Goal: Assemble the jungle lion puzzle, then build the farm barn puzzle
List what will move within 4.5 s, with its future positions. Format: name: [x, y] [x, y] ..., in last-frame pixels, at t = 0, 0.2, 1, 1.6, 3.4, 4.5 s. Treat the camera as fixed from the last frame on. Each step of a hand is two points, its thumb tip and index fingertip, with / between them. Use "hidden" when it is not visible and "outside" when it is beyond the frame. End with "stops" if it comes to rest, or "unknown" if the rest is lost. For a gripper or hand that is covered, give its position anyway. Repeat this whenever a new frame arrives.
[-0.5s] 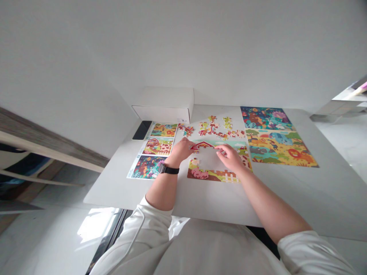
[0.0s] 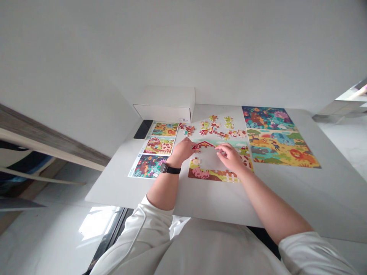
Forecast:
dark red barn wall puzzle piece: [183, 126] [183, 126] [183, 126] [183, 126] [183, 128] [205, 143]
left hand: [196, 150]/[197, 146] [196, 149]/[197, 146] [199, 151]/[198, 148] [184, 143]/[178, 138] [182, 133]/[183, 127] [206, 144]/[203, 140]
right hand: [218, 153]/[215, 150] [218, 153]/[214, 151] [219, 154]/[216, 149] [220, 154]/[217, 149] [221, 151]/[218, 143] [209, 147]/[209, 145]

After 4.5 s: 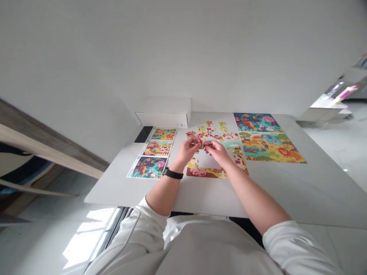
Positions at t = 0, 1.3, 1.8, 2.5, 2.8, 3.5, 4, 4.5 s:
dark red barn wall puzzle piece: [201, 143] [188, 151] [189, 152] [192, 154] stops
left hand: [202, 143]/[199, 140] [188, 154]/[190, 152] [189, 154]/[190, 153] [192, 156]/[194, 153] [191, 157]/[194, 154] [197, 166]/[199, 149] [195, 169]/[197, 150] [193, 168]/[197, 150]
right hand: [204, 146]/[204, 145] [201, 161]/[197, 157] [199, 164]/[194, 160] [198, 166]/[194, 160] [198, 167]/[194, 162] [221, 151]/[215, 143] [237, 170]/[231, 154] [236, 170]/[230, 153]

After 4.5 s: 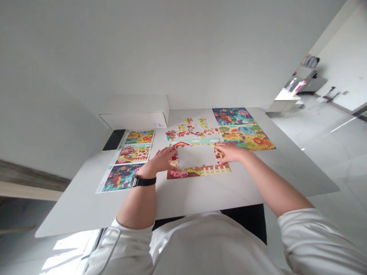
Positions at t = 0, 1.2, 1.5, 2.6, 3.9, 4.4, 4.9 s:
left hand: [177, 169]/[179, 150] [183, 149]/[186, 150] [182, 149]/[185, 149] [174, 145]/[176, 147] unknown
right hand: [219, 165]/[213, 149] [216, 145]/[212, 144] [216, 146]/[211, 145] [216, 144]/[212, 145] [183, 135]/[183, 132] [182, 137]/[181, 129] [188, 132]/[187, 132]

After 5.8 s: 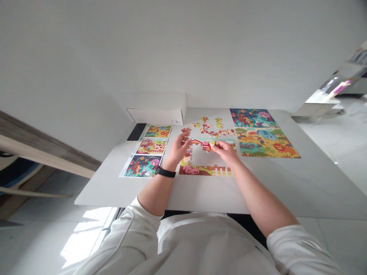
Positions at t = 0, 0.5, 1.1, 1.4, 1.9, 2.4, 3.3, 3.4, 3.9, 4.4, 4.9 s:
red and yellow-green puzzle piece with window: [208, 146] [203, 148] [200, 146] [201, 146] [201, 138] [204, 148] stops
left hand: [190, 139]/[189, 135] [200, 148]/[197, 143] [197, 144]/[191, 141] [193, 143]/[190, 138] [182, 140]/[184, 136] [194, 148]/[197, 144] [203, 160]/[207, 150] [203, 160]/[207, 150] [203, 159]/[207, 149] [193, 146]/[195, 140] [173, 137]/[172, 133]
right hand: [210, 146]/[213, 149] [206, 149]/[209, 151] [207, 151]/[203, 146] [208, 150]/[204, 146] [207, 140]/[205, 135] [210, 150]/[207, 147] [210, 149]/[206, 147] [209, 149]/[206, 147] [206, 150]/[204, 146] [206, 152]/[204, 148] [204, 142]/[202, 140]

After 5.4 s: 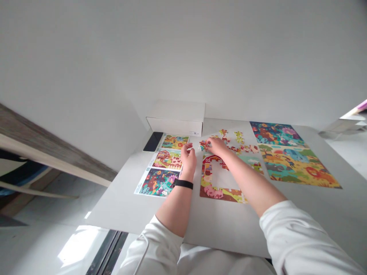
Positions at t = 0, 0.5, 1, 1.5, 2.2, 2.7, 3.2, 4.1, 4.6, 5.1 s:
red and brown barn door puzzle piece: [206, 143] [211, 145] [233, 158] [229, 165] [228, 163] [227, 164] [221, 171] [216, 171] stops
left hand: [193, 150]/[192, 143] [195, 149]/[195, 145] [218, 153]/[215, 159] [226, 161]/[218, 165] [225, 160]/[218, 165] [224, 161]/[219, 166] [202, 154]/[202, 152] [209, 168]/[207, 162] stops
right hand: [206, 147]/[206, 145] [214, 148]/[214, 145] [236, 165]/[236, 153] [231, 170]/[230, 157] [230, 168]/[231, 158] [232, 169]/[228, 163] [226, 173]/[221, 169] [222, 175]/[217, 172] [221, 176]/[216, 173] [232, 167]/[227, 165]

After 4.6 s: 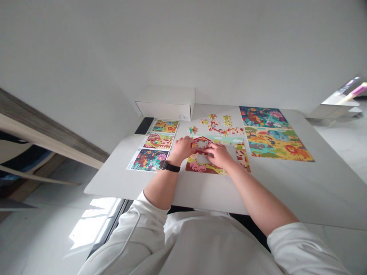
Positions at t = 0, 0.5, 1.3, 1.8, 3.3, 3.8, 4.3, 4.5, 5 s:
red, white and yellow puzzle piece: [225, 131] [225, 131] [225, 131] [225, 131] [223, 131] [225, 130] [214, 143] stops
left hand: [196, 149]/[195, 143] [197, 148]/[195, 144] [191, 138]/[191, 135] [194, 137]/[196, 134] [193, 134]/[196, 132] [196, 134]/[197, 133] [211, 144]/[209, 145] stops
right hand: [206, 155]/[202, 153] [217, 147]/[212, 145] [213, 148]/[210, 148] [225, 143]/[221, 142] [224, 137]/[224, 135] [225, 130]/[227, 125] [217, 143]/[217, 140] stops

